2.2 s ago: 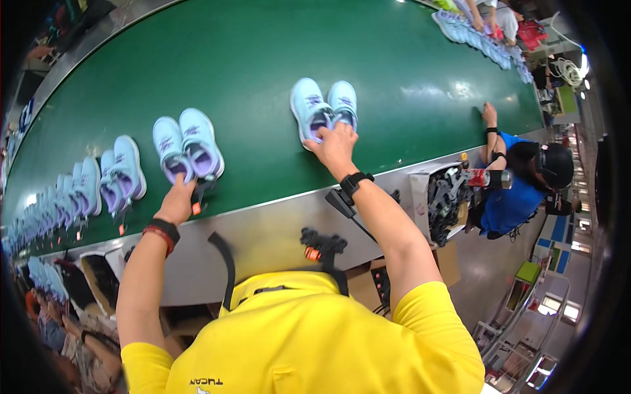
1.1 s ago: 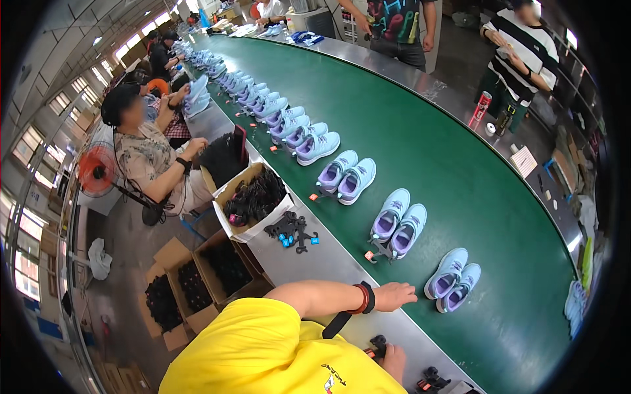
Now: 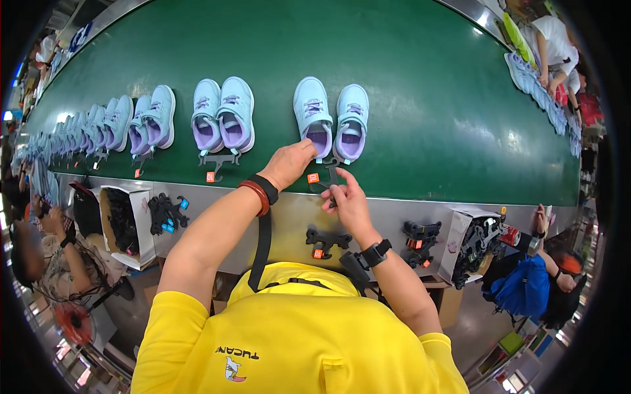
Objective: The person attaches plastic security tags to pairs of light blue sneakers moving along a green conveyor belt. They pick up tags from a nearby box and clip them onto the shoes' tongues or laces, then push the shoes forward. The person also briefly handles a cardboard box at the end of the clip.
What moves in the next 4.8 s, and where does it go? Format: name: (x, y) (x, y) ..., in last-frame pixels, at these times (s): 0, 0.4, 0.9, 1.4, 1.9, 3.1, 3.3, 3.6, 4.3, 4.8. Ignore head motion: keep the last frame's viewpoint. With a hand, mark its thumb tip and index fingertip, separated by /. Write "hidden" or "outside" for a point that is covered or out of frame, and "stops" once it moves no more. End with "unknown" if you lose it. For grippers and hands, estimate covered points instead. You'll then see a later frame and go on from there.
light blue sneaker (left foot): (313, 116) (323, 118) (321, 121) (291, 123) (285, 122) (250, 132) stops
light blue sneaker (right foot): (351, 122) (351, 122) (351, 122) (328, 117) (328, 115) (290, 135) stops
black plastic hanger tag with orange label: (327, 178) (326, 176) (326, 175) (305, 162) (305, 163) (261, 190) stops
left hand: (311, 157)/(313, 154) (313, 157)/(319, 153) (314, 171)/(317, 166) (282, 167)/(297, 158) (282, 165)/(291, 160) (259, 187)/(268, 158) (268, 202)/(272, 176) (272, 216)/(279, 193) unknown
right hand: (332, 188)/(335, 171) (333, 186)/(332, 171) (331, 179)/(325, 175) (328, 166)/(325, 149) (321, 164)/(324, 158) (310, 274)/(309, 253) unknown

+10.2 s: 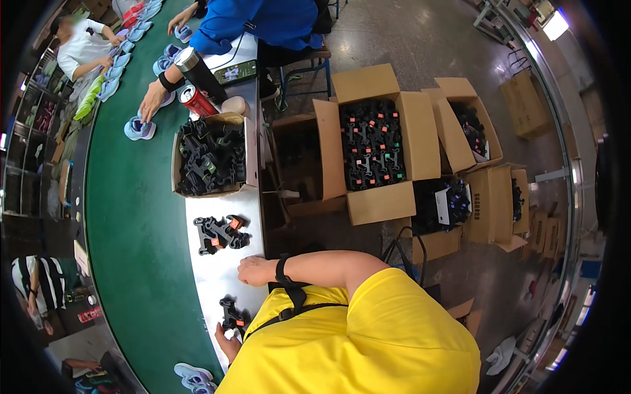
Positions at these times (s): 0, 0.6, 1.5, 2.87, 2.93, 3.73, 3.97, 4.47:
left hand: (232, 336)/(221, 322) (232, 335)/(217, 321) (231, 337)/(215, 321) (286, 286)/(292, 265) (301, 273)/(307, 255) (333, 185)/(330, 194) (345, 178)/(341, 182) (383, 168)/(378, 166)
right hand: (249, 279)/(250, 280) (248, 277)/(248, 280) (247, 276)/(247, 279) (370, 249)/(372, 247) (372, 245)/(375, 243) (368, 204)/(368, 197) (375, 195)/(378, 188) (388, 175)/(387, 173)

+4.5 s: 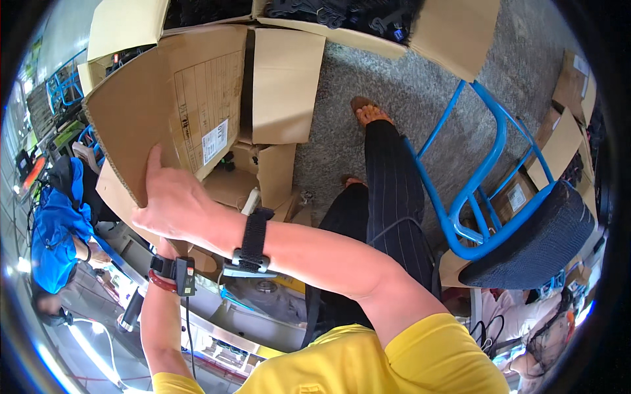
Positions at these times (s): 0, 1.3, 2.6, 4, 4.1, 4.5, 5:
open cardboard box of black tags: (158, 103) (160, 108) (164, 100) (175, 104) (165, 109) (164, 109) (151, 122)
left hand: (143, 196)/(160, 163) (134, 209)/(149, 161) (165, 202)/(147, 169) (192, 200)/(204, 191) (202, 198)/(216, 191) (233, 187)/(240, 184) (317, 297)/(305, 276)
right hand: (145, 212)/(167, 148) (132, 211)/(154, 152) (135, 228)/(159, 159) (158, 227)/(171, 172) (184, 214)/(192, 190) (277, 156)/(285, 164) (311, 242)/(321, 235)

